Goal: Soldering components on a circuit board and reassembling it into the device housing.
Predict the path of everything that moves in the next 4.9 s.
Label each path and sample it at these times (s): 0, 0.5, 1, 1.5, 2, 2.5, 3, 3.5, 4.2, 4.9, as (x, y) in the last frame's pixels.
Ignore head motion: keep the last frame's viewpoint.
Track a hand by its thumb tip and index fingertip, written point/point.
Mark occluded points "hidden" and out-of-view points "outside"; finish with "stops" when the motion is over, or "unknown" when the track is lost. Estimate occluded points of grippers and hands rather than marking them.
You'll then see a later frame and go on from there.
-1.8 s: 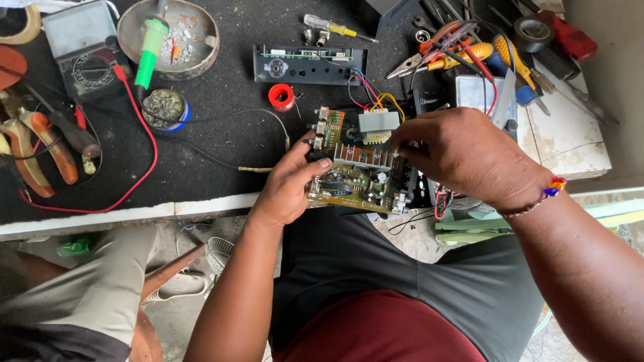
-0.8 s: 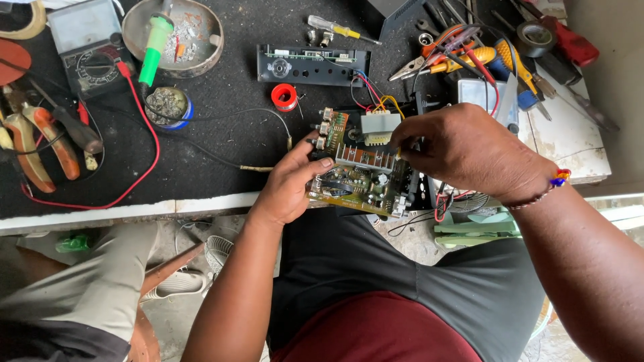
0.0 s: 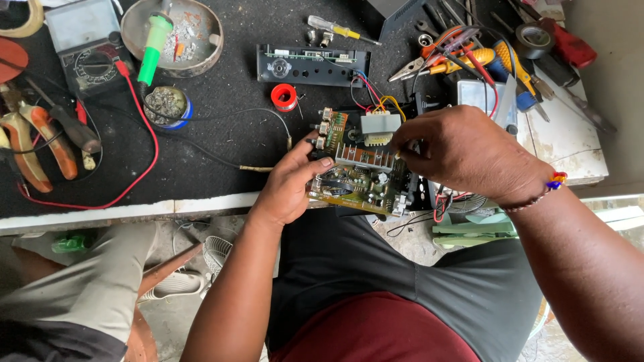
yellow wires with connector: (394, 103) (396, 102) (393, 101) (391, 100) (391, 100) (390, 100) (391, 99) (391, 98) (406, 111) (406, 111)
left hand: (326, 160)/(333, 133) (327, 160)/(330, 132) (327, 161)/(334, 133) (327, 160)/(332, 131) (327, 160)/(332, 131) (326, 159)/(330, 129) (322, 156)/(325, 127) (320, 156)/(322, 126) (323, 157)/(324, 128) (317, 155)/(325, 130)
right hand: (405, 156)/(395, 153) (402, 156)/(393, 148) (405, 148)/(406, 156) (410, 145)/(397, 152) (414, 146)/(404, 152) (413, 146)/(407, 152) (407, 142)/(403, 147) (415, 143)/(410, 150) (424, 148)/(411, 134) (402, 214)/(417, 182)

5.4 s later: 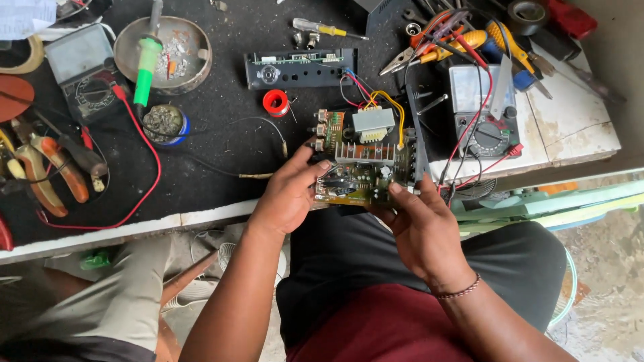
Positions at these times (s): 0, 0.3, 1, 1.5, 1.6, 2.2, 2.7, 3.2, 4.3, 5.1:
yellow wires with connector: (397, 107) (397, 107) (409, 140) hidden hidden hidden hidden hidden (396, 106) (396, 106)
left hand: (330, 160)/(327, 131) (315, 154)/(301, 132) (413, 124)/(401, 134) (420, 125)/(395, 137) (419, 125)/(397, 135) (398, 128)/(393, 136) (399, 121)/(392, 130) (395, 122)/(392, 133) (326, 178)/(319, 150) (328, 187)/(315, 158)
right hand: (398, 187)/(397, 169) (395, 188)/(397, 165) (403, 184)/(403, 162) (402, 184)/(405, 158) (402, 184)/(404, 157) (400, 183)/(405, 164) (400, 180)/(401, 157) (398, 182)/(402, 160) (432, 207)/(424, 173) (454, 224)/(447, 198)

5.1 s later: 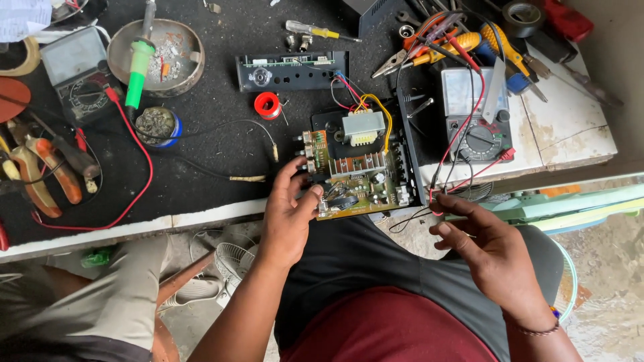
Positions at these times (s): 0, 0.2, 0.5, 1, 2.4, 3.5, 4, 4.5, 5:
left hand: (318, 190)/(306, 161) (321, 187)/(309, 158) (323, 185)/(311, 160) (320, 177)/(308, 161) (315, 170)/(311, 163) stops
right hand: (443, 228)/(437, 202) (436, 224)/(433, 197) (425, 224)/(426, 196) (416, 221)/(424, 194) (389, 197)/(390, 197) (396, 200)/(398, 192) (417, 218)/(429, 190) (419, 210)/(428, 198) (411, 202)/(423, 182)

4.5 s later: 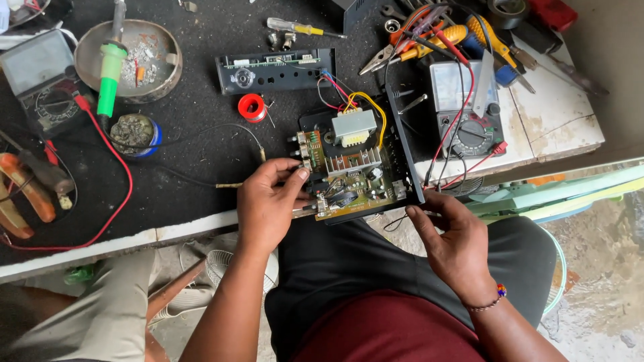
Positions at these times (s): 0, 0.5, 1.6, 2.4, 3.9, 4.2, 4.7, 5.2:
left hand: (306, 171)/(301, 165) (306, 172)/(301, 167) (302, 172)/(301, 164) (309, 182)/(298, 159) (320, 207)/(304, 169) (316, 218)/(304, 183) (313, 219)/(298, 183) (336, 224)/(313, 181)
right hand: (413, 210)/(422, 197) (405, 202)/(416, 181) (397, 201)/(416, 173) (407, 204)/(416, 173) (403, 231)/(417, 185) (402, 232)/(413, 188) (407, 232)/(420, 177) (413, 230)/(423, 180)

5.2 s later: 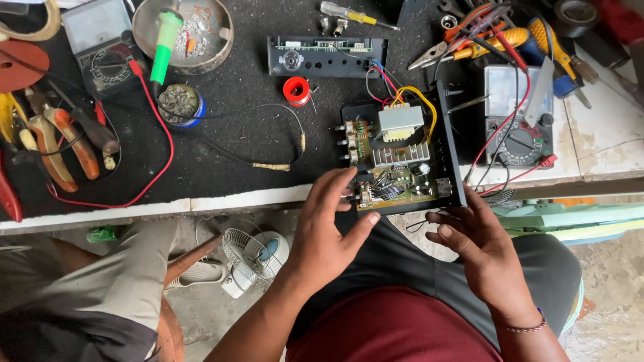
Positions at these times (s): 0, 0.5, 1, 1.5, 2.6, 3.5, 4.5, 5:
black front panel with green display board: (327, 56) (327, 56) (327, 56) (336, 60) (323, 81) (334, 127) (331, 132) (331, 132)
left hand: (372, 215)/(354, 170) (368, 213)/(354, 173) (367, 211)/(353, 174) (286, 67)/(297, 46) (309, 95)/(300, 69) (328, 175)/(330, 153) (361, 216)/(365, 209) (347, 204)/(355, 208)
right hand: (445, 231)/(459, 183) (471, 209)/(459, 212) (468, 197)/(449, 207) (466, 197)/(456, 208) (464, 198)/(462, 214) (466, 199)/(461, 212) (465, 203)/(443, 215) (451, 210)/(444, 219)

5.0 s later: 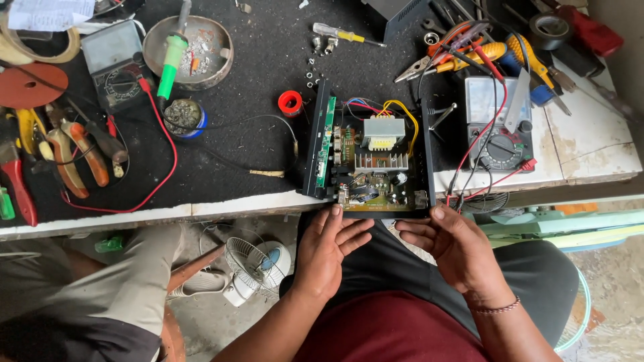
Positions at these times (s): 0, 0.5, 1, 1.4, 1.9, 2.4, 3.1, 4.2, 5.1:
analog multimeter with test leads: (499, 124) (499, 124) (499, 124) (499, 124) (497, 119) (573, 98) (572, 29) (564, 33) (564, 33)
orange-handled long-nose pliers: (430, 60) (430, 60) (430, 60) (430, 60) (430, 60) (430, 60) (430, 60) (430, 60) (454, 37)
left hand: (337, 207)/(345, 211) (346, 211)/(350, 209) (344, 211)/(347, 222) (343, 212)/(349, 218) (344, 211)/(348, 219) (344, 212)/(349, 216) (343, 214)/(349, 218) (352, 222)/(349, 235) (431, 76)/(431, 61)
right hand: (437, 212)/(431, 221) (435, 208)/(430, 218) (426, 210)/(426, 214) (535, 159)/(560, 147) (462, 149)/(505, 93) (528, 134)/(592, 71) (543, 75)/outside (497, 118)/(528, 63) (515, 256)/(514, 246)

